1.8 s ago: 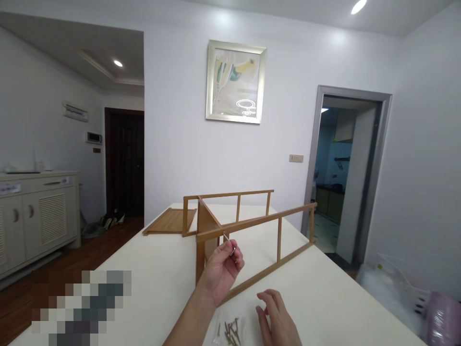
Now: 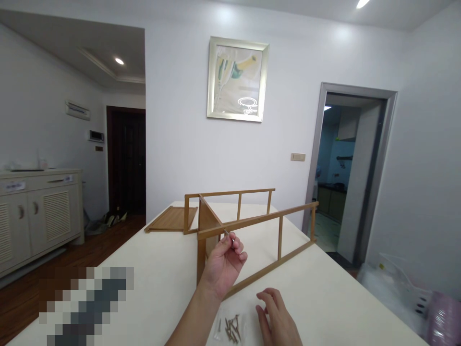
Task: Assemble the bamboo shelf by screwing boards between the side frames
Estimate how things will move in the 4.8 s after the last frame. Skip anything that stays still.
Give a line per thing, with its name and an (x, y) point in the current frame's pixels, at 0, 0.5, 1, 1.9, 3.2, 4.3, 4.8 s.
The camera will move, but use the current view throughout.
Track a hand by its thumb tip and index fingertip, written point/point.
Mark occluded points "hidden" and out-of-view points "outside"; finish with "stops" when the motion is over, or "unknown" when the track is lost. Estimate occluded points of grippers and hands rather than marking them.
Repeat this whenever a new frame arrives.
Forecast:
left hand: (233, 235)/(233, 236) (233, 237)/(233, 235) (229, 240)/(230, 233) (229, 246)/(229, 232) (232, 234)/(232, 234) (236, 238)/(232, 241) (235, 242)/(233, 236)

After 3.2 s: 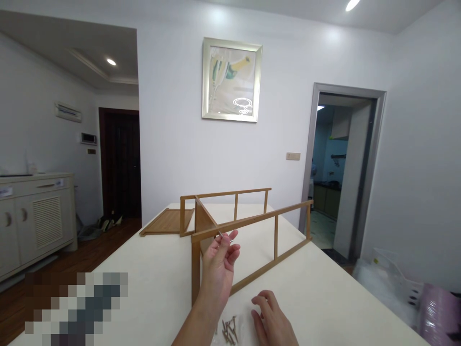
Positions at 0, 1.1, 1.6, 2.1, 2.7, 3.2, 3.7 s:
left hand: (227, 235)/(227, 235) (230, 239)/(227, 242) (230, 243)/(228, 236) (224, 241)/(230, 241) (228, 236)/(225, 241) (232, 241)/(223, 241) (227, 245)/(229, 243)

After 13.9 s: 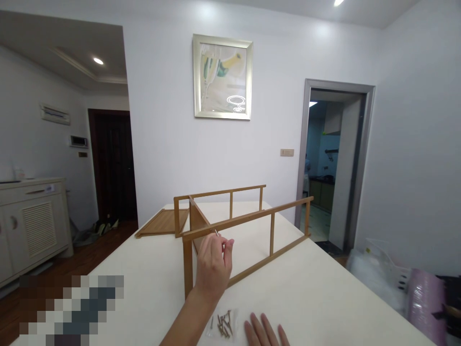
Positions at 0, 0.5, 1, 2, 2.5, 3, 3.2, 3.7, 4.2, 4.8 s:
silver hex key: (219, 235) (240, 280) (260, 323) (245, 304) stops
left hand: (228, 240)/(228, 246) (255, 301)/(257, 308) (256, 323)/(257, 330) (188, 293)/(196, 278) (200, 299)/(202, 296) (190, 301)/(188, 302) (189, 301)/(186, 304) (188, 303)/(183, 305) (184, 301)/(182, 304) (183, 302)/(183, 302)

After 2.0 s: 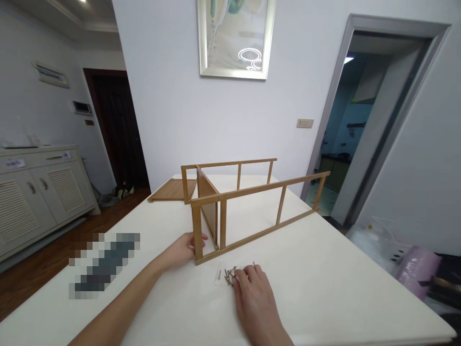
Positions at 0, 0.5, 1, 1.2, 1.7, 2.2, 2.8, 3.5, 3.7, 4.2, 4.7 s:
left hand: (199, 250)/(206, 239) (210, 256)/(211, 253) (201, 256)/(199, 257) (200, 257)/(198, 258) (199, 257)/(195, 259) (196, 256)/(194, 258) (195, 257)/(195, 257) (194, 257)/(196, 256) (194, 258)/(196, 256) (194, 258)/(197, 254) (196, 261)/(199, 248)

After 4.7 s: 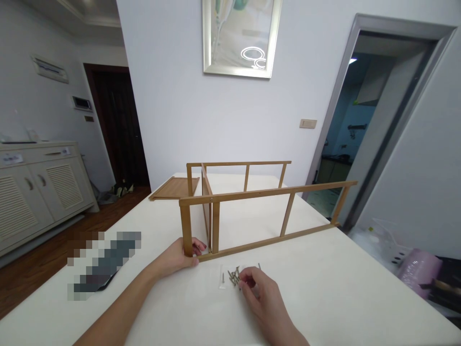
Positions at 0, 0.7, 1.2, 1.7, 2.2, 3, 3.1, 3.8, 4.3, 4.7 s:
brass-coloured screw: (240, 280) (225, 277) (215, 270) (213, 264) (209, 264) (210, 263) (209, 262) stops
left hand: (201, 262)/(204, 250) (226, 278)/(226, 291) (217, 266)/(218, 276) (211, 265)/(212, 266) (211, 262)/(212, 265) (212, 260)/(214, 264) (212, 260)/(214, 264) (206, 258)/(210, 251) stops
right hand: (245, 280)/(241, 281) (241, 278)/(236, 281) (237, 284)/(231, 284) (249, 309)/(246, 314) (248, 310)/(246, 318) (247, 303)/(243, 309) (245, 292)/(242, 300) (223, 249)/(219, 251) (224, 247)/(220, 250) (228, 247)/(222, 249)

